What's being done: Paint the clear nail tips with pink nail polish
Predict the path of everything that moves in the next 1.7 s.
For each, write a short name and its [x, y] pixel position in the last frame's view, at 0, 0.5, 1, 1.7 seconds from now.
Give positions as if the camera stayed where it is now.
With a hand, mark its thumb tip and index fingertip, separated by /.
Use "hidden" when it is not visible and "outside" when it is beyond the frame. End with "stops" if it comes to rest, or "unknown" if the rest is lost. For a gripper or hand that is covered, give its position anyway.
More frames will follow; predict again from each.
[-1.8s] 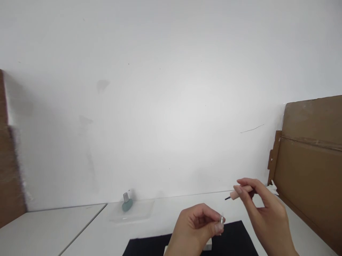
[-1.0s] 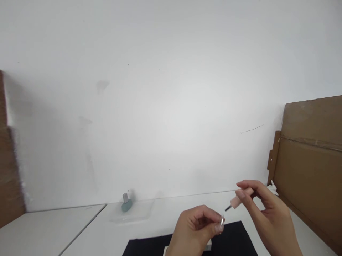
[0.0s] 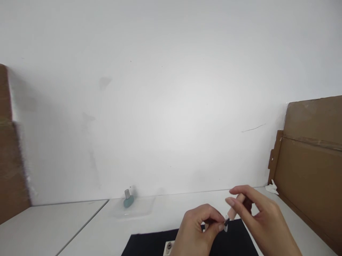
pink nail polish brush cap: [235, 207] [236, 198] [237, 206] [240, 206]
clear nail tip on a small stand: [226, 224] [225, 224] [224, 221] [219, 213]
left hand: [220, 223]/[225, 231] [220, 224]/[224, 230] [221, 222]/[223, 229] [222, 214]/[218, 218]

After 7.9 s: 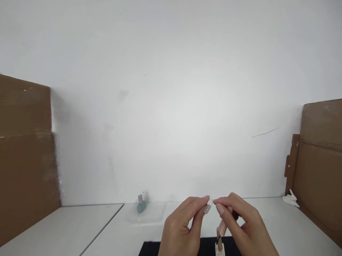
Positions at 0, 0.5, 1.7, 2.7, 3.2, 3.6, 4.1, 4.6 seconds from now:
pink nail polish brush cap: [224, 224] [229, 228] [235, 240] [249, 229] [256, 209] [257, 204] [258, 205] [250, 210]
clear nail tip on a small stand: [208, 207] [212, 211] [212, 224] [221, 227] outside outside outside outside
left hand: [203, 205]/[214, 200] [207, 210]/[222, 204] [212, 222]/[229, 226] [213, 221]/[225, 226] outside outside outside outside
right hand: [218, 204]/[211, 206] [220, 204]/[212, 214] [219, 215]/[226, 234] [231, 201]/[234, 219] [239, 194]/[243, 201] [250, 184]/[248, 194] [250, 185]/[247, 196] [240, 189]/[239, 201]

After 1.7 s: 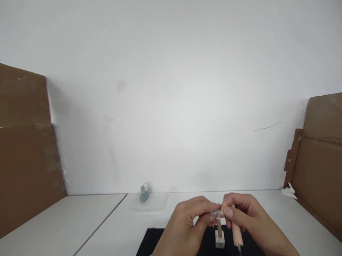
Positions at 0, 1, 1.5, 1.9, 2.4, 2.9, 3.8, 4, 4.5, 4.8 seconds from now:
pink nail polish brush cap: [236, 229] [250, 219] [256, 201] [258, 195] [259, 196] [251, 201] stops
clear nail tip on a small stand: [216, 213] [225, 216] outside outside outside outside outside outside outside outside
left hand: [213, 212]/[230, 215] [214, 211]/[226, 216] [231, 243]/[237, 254] outside outside outside outside outside outside unknown
right hand: [221, 205]/[227, 223] [232, 192]/[235, 209] [240, 186]/[244, 193] [252, 177]/[249, 186] [251, 178]/[248, 188] [241, 181]/[240, 193] [240, 181]/[240, 195] [239, 182]/[239, 195] [239, 181]/[239, 194] [241, 180]/[240, 193]

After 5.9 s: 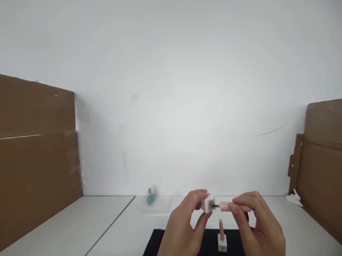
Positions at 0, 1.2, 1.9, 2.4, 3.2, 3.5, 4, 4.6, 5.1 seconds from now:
pink nail polish brush cap: [232, 207] [218, 198] [213, 200] [215, 198] [214, 204] [212, 200] [213, 198] [210, 203] [212, 204]
white square nail polish bottle: [208, 204] [200, 204] [197, 202] [199, 202] [198, 209] [197, 205] [199, 200] [194, 205] [196, 203]
left hand: [203, 208]/[209, 198] [203, 205]/[201, 189] [198, 191]/[203, 195] [202, 193]/[206, 196] [202, 195]/[206, 208] [202, 195]/[200, 213] [203, 196]/[203, 187] [198, 191]/[196, 211] [200, 194]/[202, 203]
right hand: [231, 203]/[231, 210] [223, 196]/[218, 197] [215, 199]/[214, 202] [218, 196]/[217, 199] [215, 197]/[215, 209] [213, 198]/[213, 202] [214, 191]/[213, 201] [213, 203]/[212, 205] [213, 200]/[213, 206]

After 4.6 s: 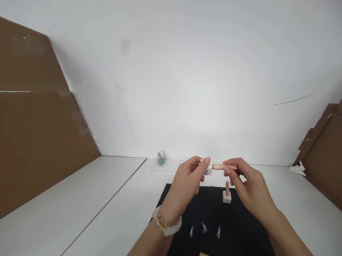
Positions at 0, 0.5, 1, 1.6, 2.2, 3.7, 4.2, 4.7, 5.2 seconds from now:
pink nail polish brush cap: [222, 167] [225, 168] [226, 167] [227, 164] [228, 167] [260, 161] [269, 160] [267, 161] [266, 157]
white square nail polish bottle: [206, 167] [207, 166] [208, 168] [210, 167] [212, 169] [185, 199] stops
clear nail tip on a small stand: [219, 232] [219, 232] [219, 232] [219, 232] [219, 232] [219, 232] [220, 232] [223, 232] [223, 209]
left hand: [211, 155]/[208, 173] [214, 158]/[214, 166] [215, 158]/[214, 168] [216, 158]/[216, 169] [219, 171]/[216, 163] [188, 206]/[188, 198] [210, 235]/[216, 240] [215, 234]/[224, 234] [227, 210]/[222, 216]
right hand: [227, 167]/[224, 169] [227, 164]/[225, 170] [227, 161]/[225, 171] [229, 160]/[227, 166] [231, 163]/[228, 168] [266, 155]/[257, 161] [278, 154]/[265, 159] [274, 154]/[262, 160] [272, 151]/[260, 157]

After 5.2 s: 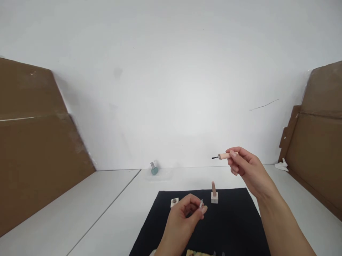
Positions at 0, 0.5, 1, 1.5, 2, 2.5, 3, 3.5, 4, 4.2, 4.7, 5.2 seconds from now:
pink nail polish brush cap: [228, 155] [211, 187] [218, 192] [210, 200] [217, 196] [216, 199] [211, 207] [207, 211] [219, 198] [228, 195] [218, 211] [222, 211]
clear nail tip on a small stand: [201, 205] [191, 211] [201, 223] [201, 220] [201, 225] [204, 227] [204, 228] [202, 224] [199, 215] [200, 214] [202, 218] [206, 224]
left hand: [205, 206]/[201, 212] [191, 209]/[194, 214] [196, 219]/[203, 224] [196, 221]/[202, 227] [196, 221]/[202, 235] [202, 230]/[205, 238] [205, 234]/[208, 237] [200, 225]/[205, 233] [199, 219]/[203, 224] [200, 218]/[204, 219] [199, 221]/[201, 225] [202, 227]/[204, 231]
right hand: [229, 150]/[226, 156] [201, 180]/[204, 183] [217, 190]/[213, 192] [212, 208]/[207, 210] [212, 210]/[211, 200] [211, 208]/[210, 199] [208, 207]/[206, 208] [205, 217]/[201, 226] [222, 198]/[220, 208] [228, 195]/[228, 196] [217, 203]/[217, 210] [219, 201]/[222, 208]

